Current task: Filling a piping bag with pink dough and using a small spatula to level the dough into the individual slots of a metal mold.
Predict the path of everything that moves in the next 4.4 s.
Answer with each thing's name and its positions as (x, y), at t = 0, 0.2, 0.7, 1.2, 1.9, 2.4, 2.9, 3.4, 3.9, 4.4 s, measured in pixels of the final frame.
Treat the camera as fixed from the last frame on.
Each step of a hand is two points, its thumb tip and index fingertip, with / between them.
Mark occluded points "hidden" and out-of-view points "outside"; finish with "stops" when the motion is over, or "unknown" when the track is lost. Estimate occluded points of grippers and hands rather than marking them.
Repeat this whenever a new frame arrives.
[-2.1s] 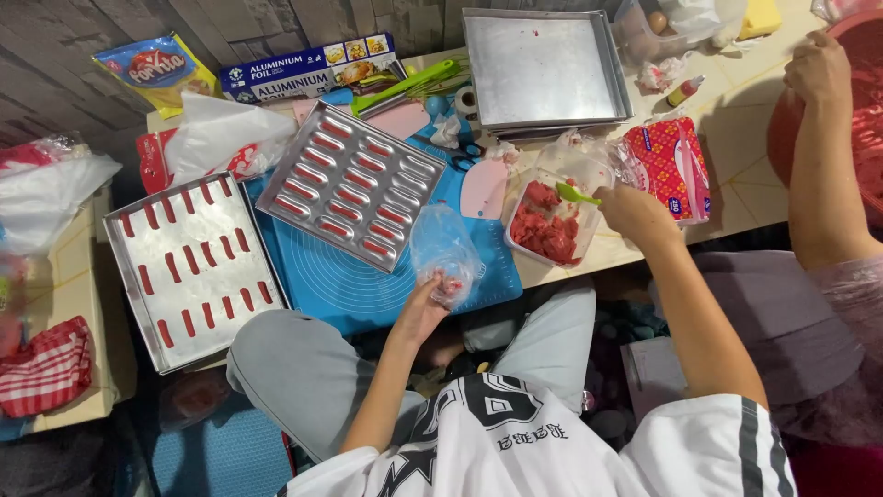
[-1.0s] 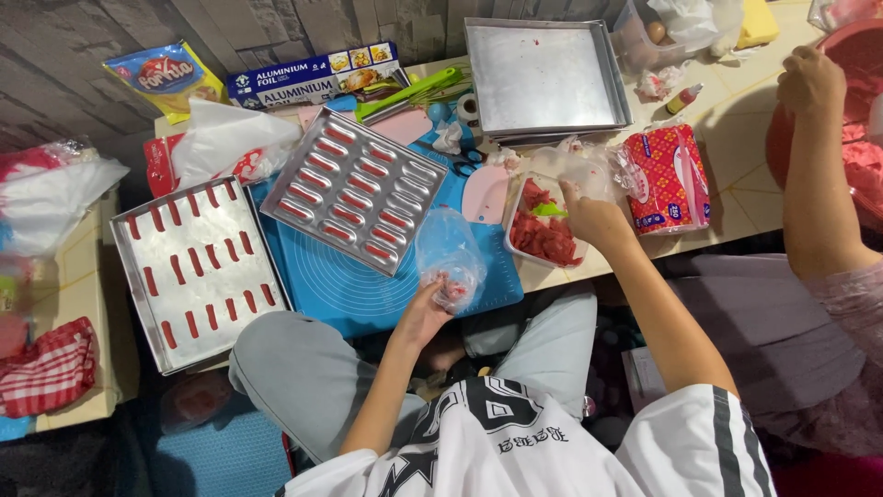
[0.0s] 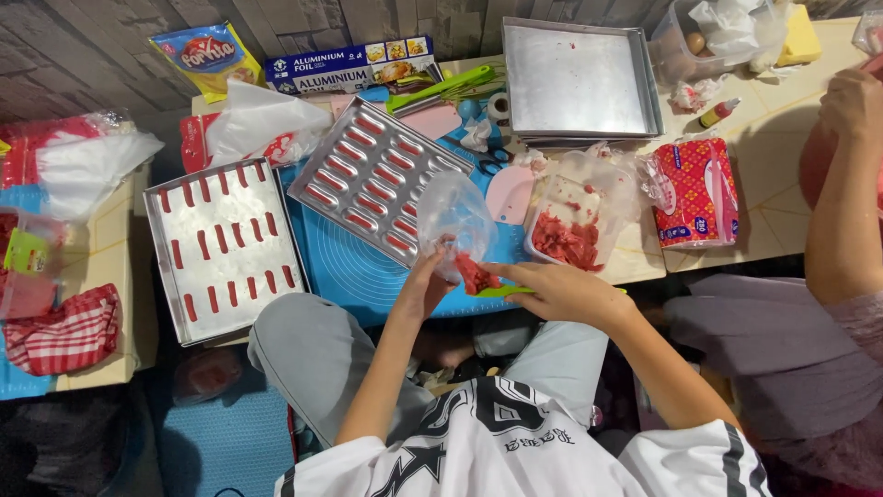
clear plastic piping bag: (453, 228) (461, 236) (460, 256) (477, 264) (542, 275) stops
small green spatula: (524, 290) (505, 279) (517, 298) (616, 239) (597, 236) (591, 236) (591, 235) (590, 223) (571, 221) (570, 229)
left hand: (443, 244)/(451, 234) (452, 260)/(452, 247) (460, 274)/(455, 267) (480, 285)/(463, 265) (502, 300)/(538, 250) (507, 292)/(542, 251) (507, 297)/(543, 248) (508, 296)/(537, 245) (516, 292)/(537, 238) (516, 291)/(538, 242)
right hand: (510, 296)/(485, 266) (495, 281)/(476, 256) (508, 298)/(505, 289) (602, 237)/(603, 238) (588, 234)/(579, 239) (580, 231)/(569, 233) (575, 227)/(572, 225) (575, 220)/(574, 219) (549, 219)/(545, 210) (545, 222)/(545, 226)

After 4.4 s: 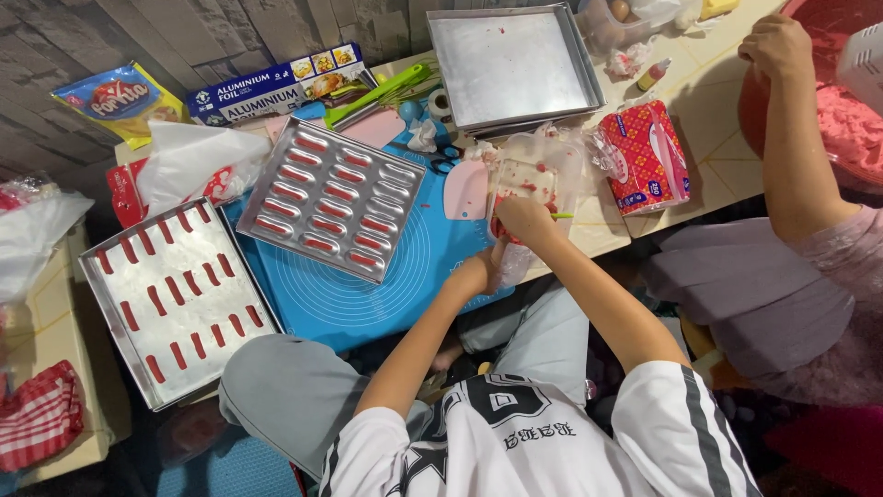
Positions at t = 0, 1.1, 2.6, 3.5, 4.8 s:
clear plastic piping bag: (510, 266) (512, 258) (502, 248) (504, 245) (420, 224)
small green spatula: (531, 215) (543, 173) (559, 197) (528, 203) (548, 198)
clear plastic tub of pink dough: (526, 197) (523, 191) (530, 193) (527, 182) (542, 189)
left hand: (489, 287)/(501, 234) (482, 289)/(494, 231) (469, 275)/(490, 211) (470, 260)/(489, 210) (437, 243)/(423, 220)
right hand: (506, 213)/(508, 217) (525, 170)/(527, 171) (543, 203)/(540, 189) (518, 207)/(508, 187) (533, 201)/(527, 178)

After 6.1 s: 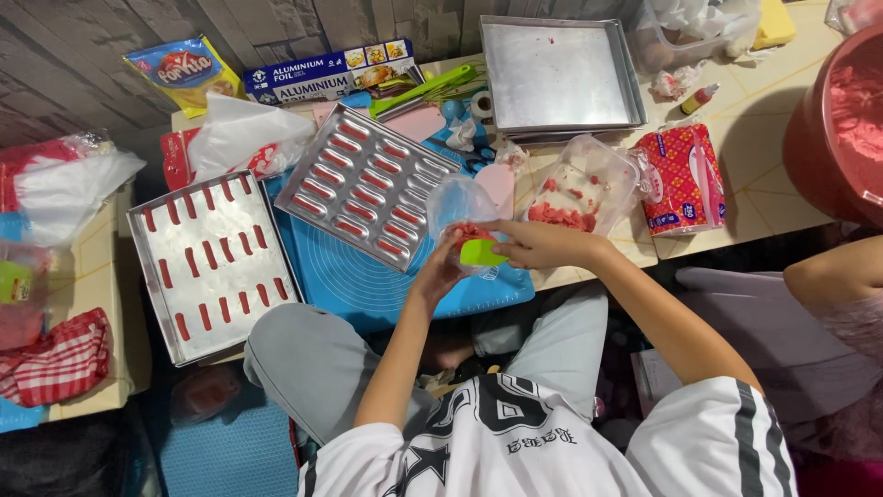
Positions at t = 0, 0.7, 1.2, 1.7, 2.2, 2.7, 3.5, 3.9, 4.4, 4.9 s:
clear plastic piping bag: (461, 221) (517, 260) (530, 263) (542, 261) (550, 264) (552, 263) (557, 261) (554, 258) (545, 260) (482, 241)
small green spatula: (505, 251) (607, 182) (596, 182) (609, 209) (597, 219) (592, 220) (582, 218) (573, 208) (585, 168) (590, 172)
clear plastic tub of pink dough: (579, 192) (579, 192) (572, 191) (576, 193) (574, 190) (574, 191) (568, 186) stops
left hand: (454, 227)/(465, 225) (502, 284)/(509, 226) (518, 282)/(537, 227) (527, 286)/(534, 252) (536, 285)/(549, 245) (541, 284)/(550, 244) (545, 277)/(552, 243) (545, 275)/(549, 240) (529, 278)/(531, 241) (480, 247)/(476, 240)
right hand: (498, 249)/(480, 231) (607, 184)/(598, 177) (579, 187)/(573, 186) (590, 211)/(587, 212) (582, 217)/(579, 222) (573, 215)/(568, 217) (559, 216)/(552, 209) (552, 203)/(550, 196) (562, 170)/(562, 167) (592, 183)/(598, 176)

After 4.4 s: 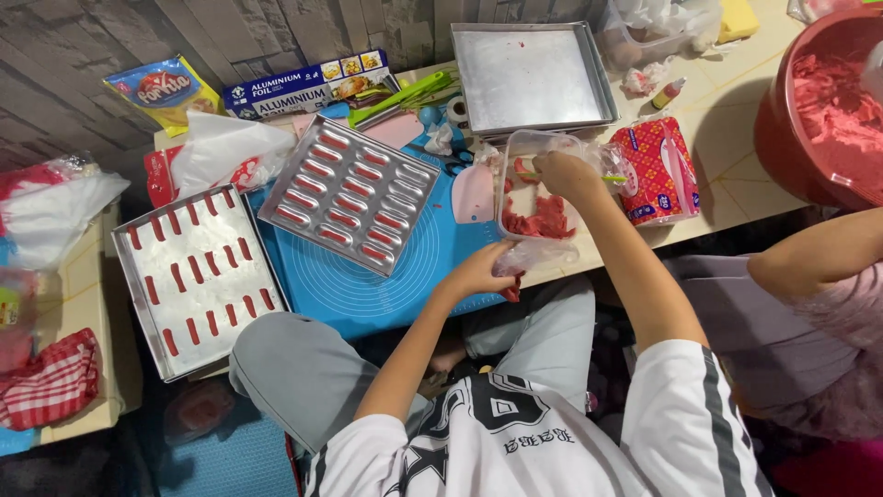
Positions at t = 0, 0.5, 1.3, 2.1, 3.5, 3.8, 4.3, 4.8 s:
clear plastic piping bag: (528, 264) (467, 247) (449, 237) (451, 232) (441, 257) (440, 257) (454, 241) (447, 218)
small green spatula: (566, 171) (572, 174) (565, 202) (521, 248) (542, 217) stops
left hand: (514, 282)/(515, 246) (465, 254)/(462, 246) (441, 234)/(450, 232) (440, 235)/(458, 235) (435, 257)/(431, 239) (446, 253)/(440, 235) (414, 228)/(436, 200) (391, 200)/(411, 184)
right hand: (543, 174)/(544, 170) (573, 185)/(579, 179) (538, 186)/(539, 180) (480, 245)/(484, 241) (473, 242)/(466, 243) (466, 241)/(458, 236) (491, 224)/(479, 210) (508, 205)/(501, 189)

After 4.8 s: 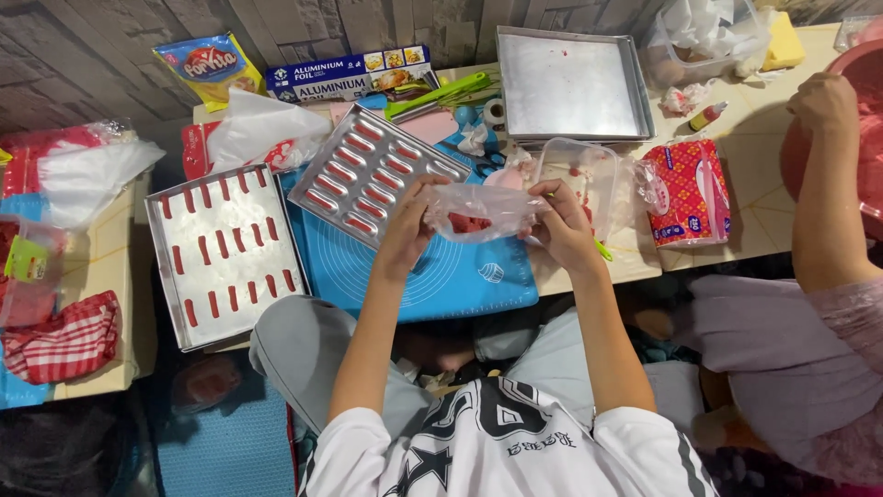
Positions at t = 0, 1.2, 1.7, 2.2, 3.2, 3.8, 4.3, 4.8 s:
clear plastic piping bag: (479, 214) (492, 286) (428, 273) (451, 303) (445, 221) (509, 141) (411, 195) (425, 166)
left hand: (427, 190)/(448, 176) (427, 264)/(437, 244) (368, 213)/(412, 218) (361, 225)/(414, 202) (395, 215)/(409, 215) (432, 242)/(439, 233) (453, 273)/(433, 220) (429, 262)/(418, 212)
right hand: (539, 207)/(533, 191) (474, 288)/(479, 243) (447, 266)/(455, 266) (445, 252)/(451, 267) (459, 254)/(468, 248) (502, 112)/(500, 108) (388, 204)/(376, 159) (443, 176)/(442, 175)

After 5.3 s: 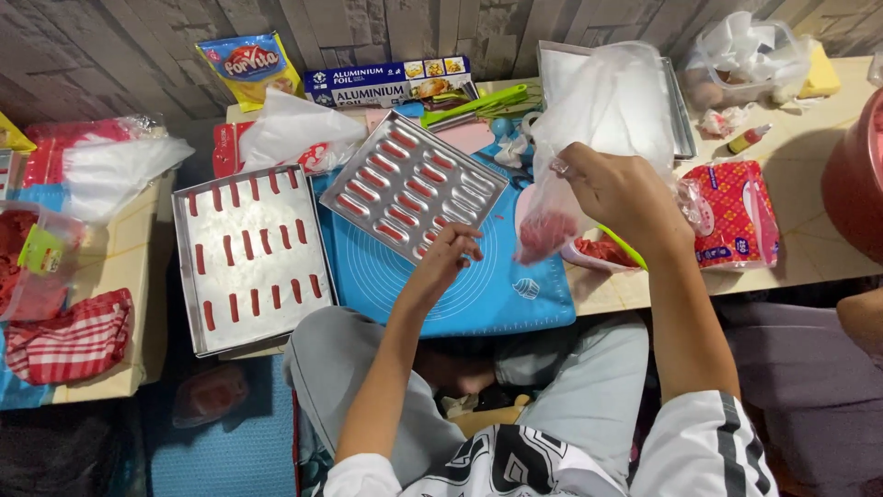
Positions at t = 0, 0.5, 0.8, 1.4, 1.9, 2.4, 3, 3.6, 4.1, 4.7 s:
clear plastic piping bag: (577, 166) (492, 267) (448, 270) (493, 253) (496, 251) (512, 244) (497, 241) (503, 251) (511, 254) (522, 259)
left hand: (463, 234)/(478, 230) (453, 234)/(512, 239) (483, 257)/(498, 241) (505, 295)/(510, 283) (506, 285)/(514, 279) (503, 260)/(514, 280) (493, 262)/(508, 274) (503, 261)/(511, 292) (508, 261)/(521, 293) (511, 274)/(534, 283)
right hand: (575, 171)/(570, 162) (496, 319)/(504, 331) (499, 350)/(496, 342) (480, 288)/(485, 218) (481, 264)/(490, 217) (490, 257)/(491, 217) (474, 249)/(481, 241) (490, 227)/(496, 269) (499, 234)/(494, 262) (527, 227)/(508, 247)

